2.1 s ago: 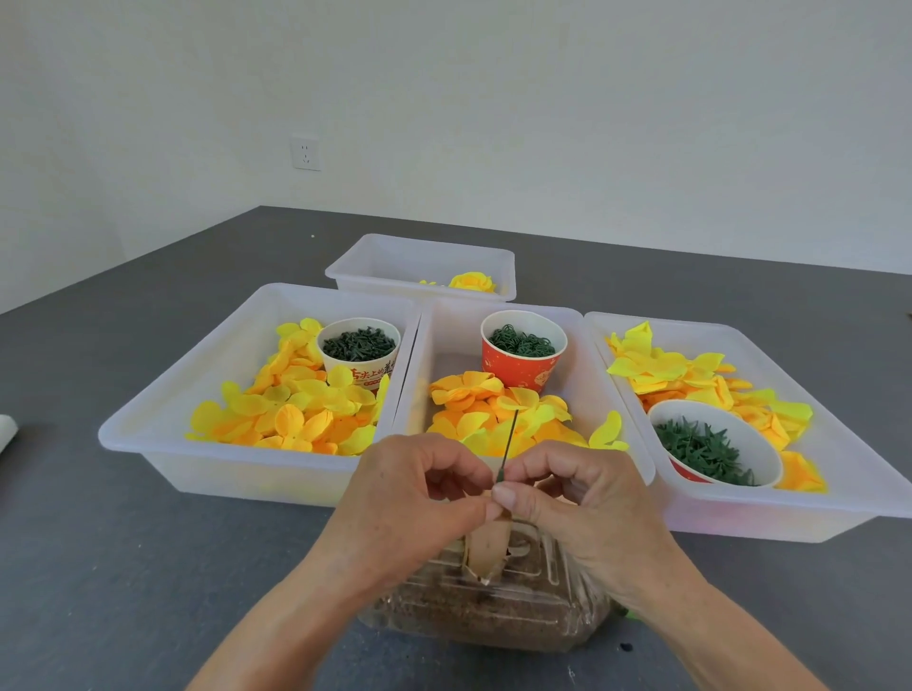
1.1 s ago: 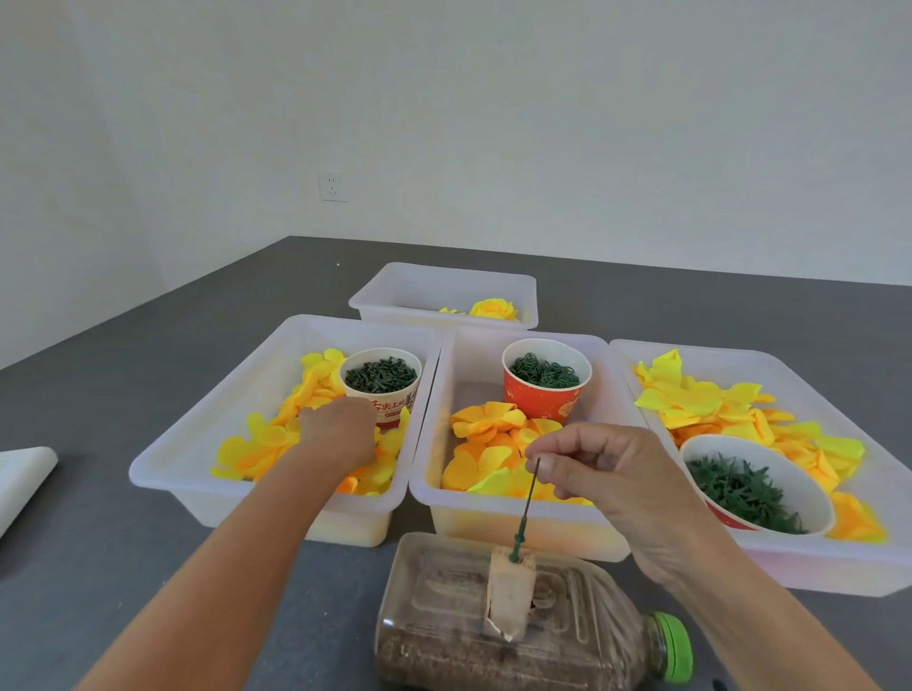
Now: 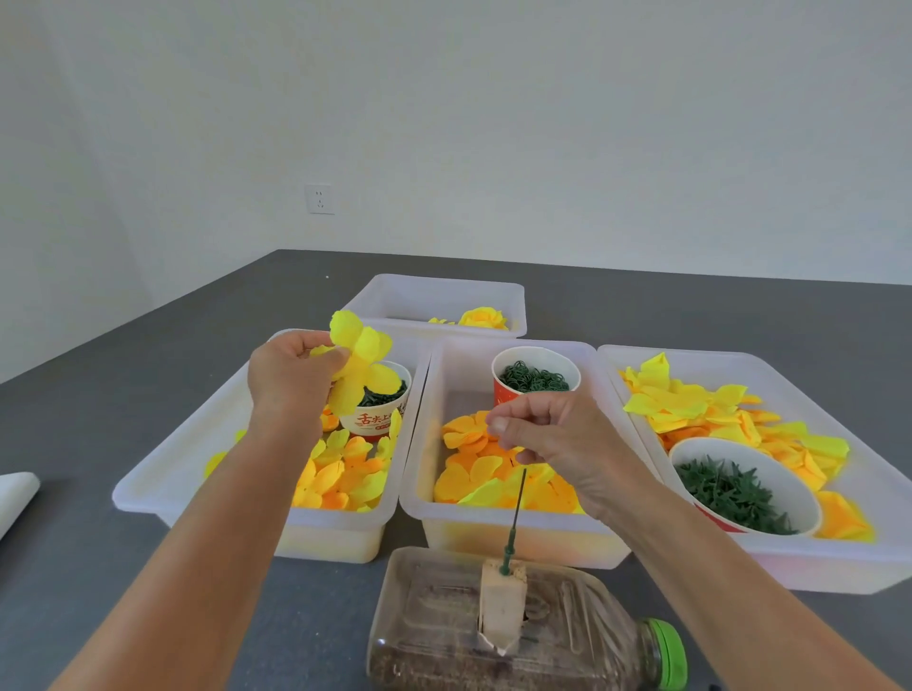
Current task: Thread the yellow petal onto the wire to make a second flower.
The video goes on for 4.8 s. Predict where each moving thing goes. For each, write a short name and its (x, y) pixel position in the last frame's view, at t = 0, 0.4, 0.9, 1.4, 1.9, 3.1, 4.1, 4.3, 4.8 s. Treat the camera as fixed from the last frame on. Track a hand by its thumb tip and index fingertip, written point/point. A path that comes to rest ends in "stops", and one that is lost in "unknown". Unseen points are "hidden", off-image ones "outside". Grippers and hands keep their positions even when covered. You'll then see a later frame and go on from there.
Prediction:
small yellow fabric petal: (358, 360) (374, 382) (390, 390) (439, 352) (522, 364) (521, 469) (522, 468) (520, 464) (515, 508)
left hand: (346, 344)/(337, 336) (360, 368)/(358, 358) (328, 377)/(320, 375) (426, 327)/(426, 356) (501, 373)/(501, 365) (537, 478)/(538, 491) (518, 460)/(526, 468) (518, 459)/(527, 468) (519, 497)/(526, 502)
right hand: (488, 425)/(487, 421) (403, 372)/(411, 357) (395, 370)/(404, 365) (441, 330)/(452, 325) (549, 375)/(526, 353) (513, 480)/(490, 443) (510, 464)/(503, 441) (510, 462)/(498, 433) (501, 510)/(490, 485)

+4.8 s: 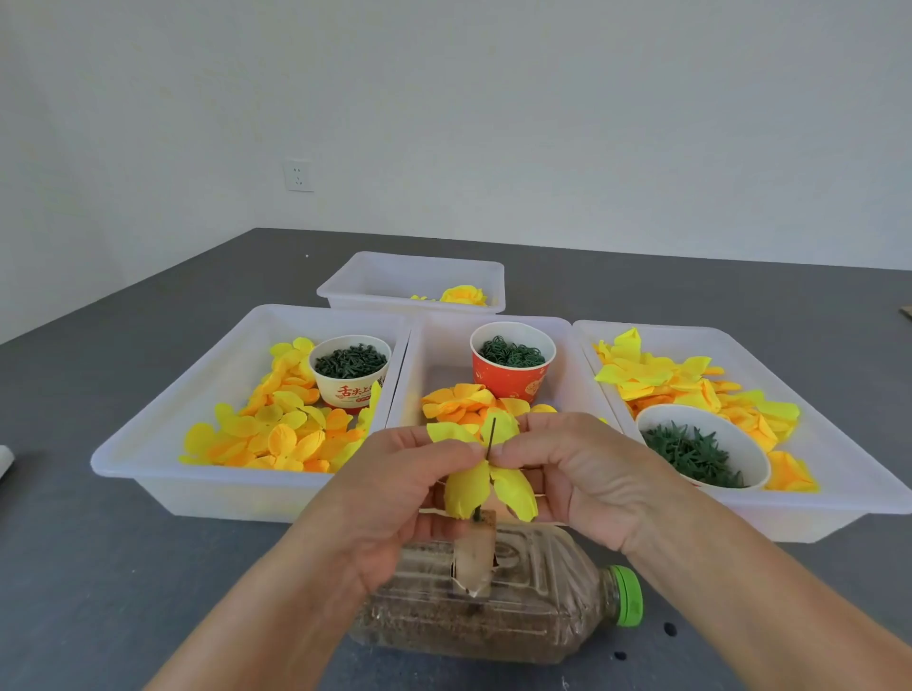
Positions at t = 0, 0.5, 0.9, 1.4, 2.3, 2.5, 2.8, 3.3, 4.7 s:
small yellow fabric petal: (486, 462) (483, 478) (483, 482) (482, 484) (476, 519) (478, 520) (474, 520) (476, 520) (478, 527)
left hand: (490, 451)/(496, 455) (480, 471)/(475, 454) (486, 479)/(478, 451) (479, 490)/(474, 458) (471, 486)/(476, 459) (473, 490)/(490, 490) (468, 492)/(482, 474) (465, 483)/(467, 466) (472, 478)/(473, 468)
right hand: (473, 464)/(463, 441) (474, 476)/(468, 459) (473, 484)/(460, 470) (478, 480)/(482, 417) (470, 503)/(475, 505) (473, 502)/(471, 505) (471, 497)/(467, 499) (470, 501)/(471, 498) (527, 438)/(528, 438)

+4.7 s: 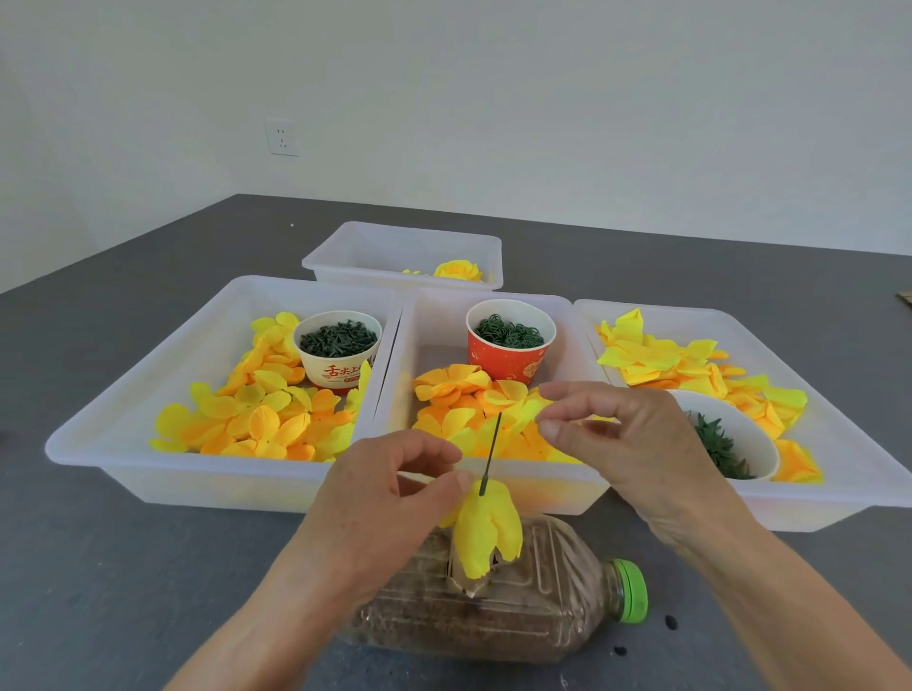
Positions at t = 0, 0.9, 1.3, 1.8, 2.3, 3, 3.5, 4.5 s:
green plastic flower spacer: hidden hidden hidden hidden hidden hidden (509, 314) (489, 317)
left hand: (471, 471)/(472, 460) (427, 358)/(431, 352) (434, 332)/(441, 331) (432, 334)/(440, 334) (437, 335)/(447, 334) (440, 334)/(448, 335) (437, 336)/(445, 339) (476, 309)/(481, 318)
right hand: (531, 427)/(533, 429) (524, 393)/(523, 385) (529, 318)/(525, 318) (503, 334)/(507, 327) (505, 323)/(507, 319) (501, 335)/(495, 329) (511, 323)/(504, 307) (496, 333)/(483, 305)

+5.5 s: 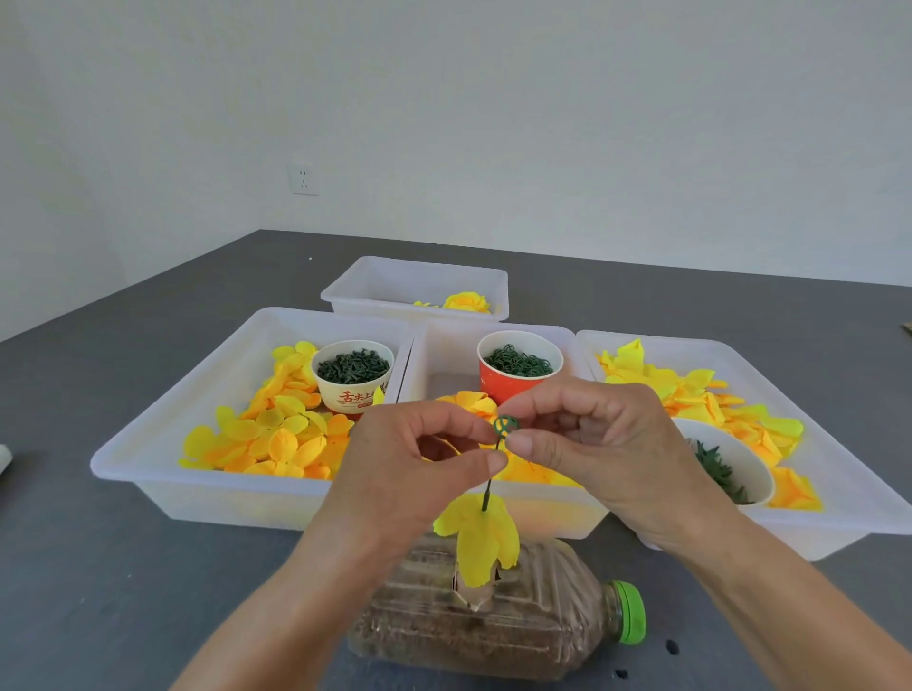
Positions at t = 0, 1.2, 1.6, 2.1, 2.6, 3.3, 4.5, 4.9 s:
green plastic flower spacer: (504, 423) (496, 443) (492, 457) (486, 491) (485, 497) (481, 498) stops
left hand: (508, 461)/(506, 448) (520, 464)/(508, 465) (512, 477)/(500, 472) (483, 491)/(494, 473) (483, 488)/(482, 480) (482, 501)/(483, 484) (481, 493)/(485, 483) (474, 496)/(481, 482)
right hand: (513, 448)/(498, 416) (497, 459)/(482, 442) (488, 474)/(480, 461) (478, 512)/(479, 503) (475, 525)/(474, 501) (473, 522)/(469, 499) (484, 501)/(479, 498) (473, 510)/(474, 506)

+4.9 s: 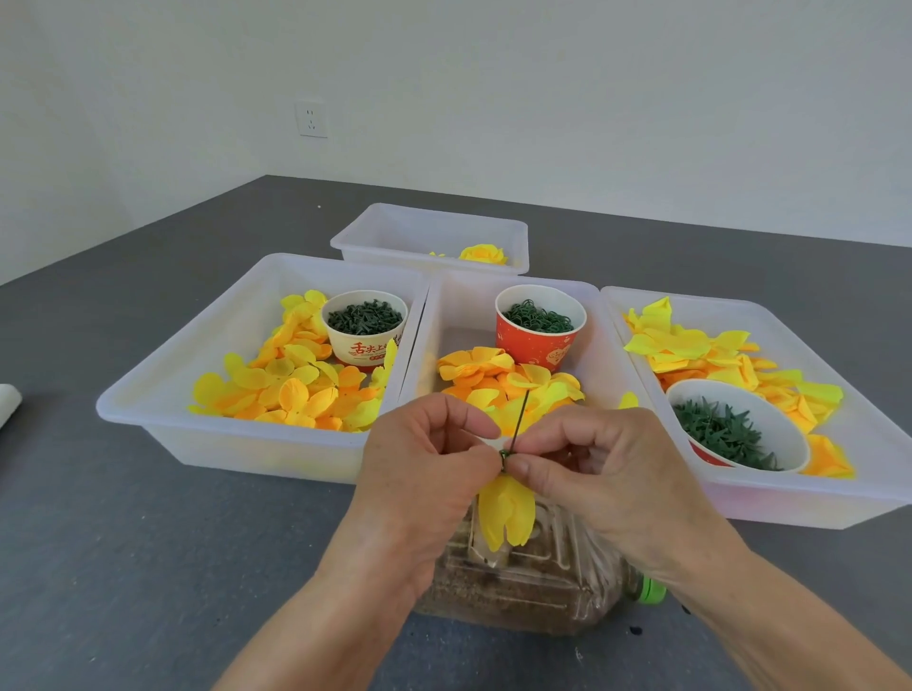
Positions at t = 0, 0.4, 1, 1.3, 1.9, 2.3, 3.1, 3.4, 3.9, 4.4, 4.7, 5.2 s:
small yellow fabric petal: (504, 507) (504, 507) (504, 507) (504, 507) (504, 507) (504, 507) (503, 496) (498, 498) (503, 491) (503, 483) (506, 481) (496, 492)
left hand: (496, 452)/(506, 438) (497, 454)/(507, 443) (509, 444)/(505, 436) (503, 455)/(501, 436) (499, 463)/(510, 451) (498, 465)/(512, 456) (455, 495)/(478, 481) (414, 503)/(446, 471) (494, 454)/(495, 435) (516, 524)/(490, 424) (520, 522)/(497, 415) (527, 500)/(515, 453)
right hand: (496, 467)/(499, 462) (498, 473)/(497, 461) (516, 453)/(496, 437) (504, 454)/(496, 434) (504, 463)/(501, 448) (510, 464)/(501, 455) (496, 468)/(499, 466) (495, 484)/(500, 460) (515, 507)/(502, 428) (504, 525)/(500, 435) (514, 530)/(506, 437) (489, 485)/(498, 474)

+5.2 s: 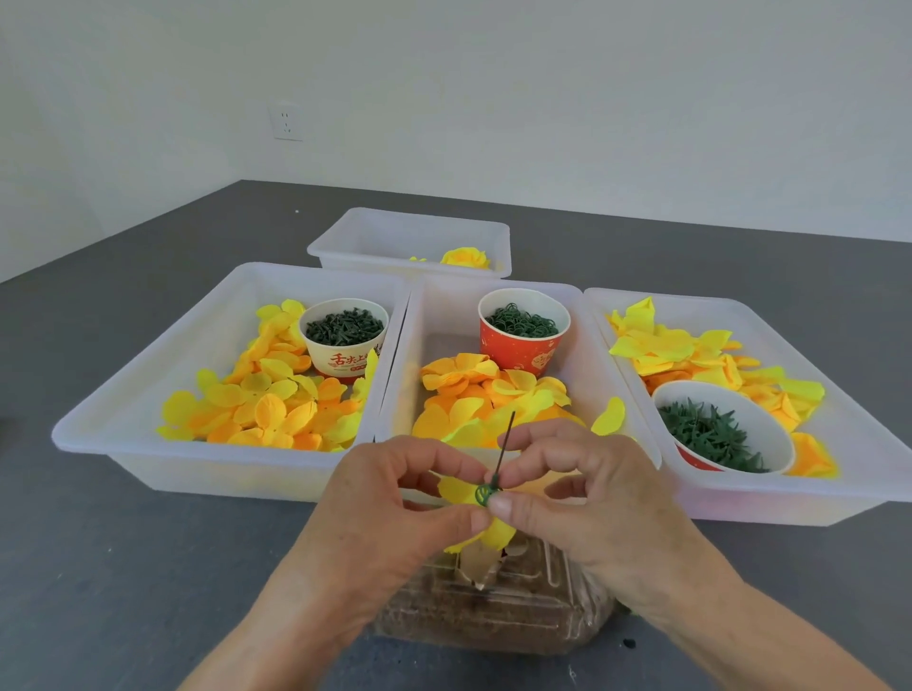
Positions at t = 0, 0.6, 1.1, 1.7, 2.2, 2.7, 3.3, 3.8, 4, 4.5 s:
large yellow four-lobed petal: hidden (480, 415) (505, 414) (498, 321) (504, 302) (532, 313) (558, 343) (517, 399) (514, 401) (514, 416)
left hand: (514, 521)/(499, 473) (445, 404)/(461, 389) (478, 426)/(482, 416) (471, 314)/(478, 316) (448, 273)/(479, 291) (490, 319)/(512, 310) (489, 423)/(498, 387) (485, 404)/(498, 392) (431, 334)/(473, 389) (510, 416)/(506, 389)
right hand: (474, 506)/(482, 496) (492, 386)/(495, 369) (512, 436)/(486, 402) (511, 295)/(499, 300) (523, 308)/(505, 291) (548, 330)/(505, 305) (569, 350)/(517, 321) (523, 405)/(488, 372) (527, 408)/(490, 376) (523, 419)/(489, 385)

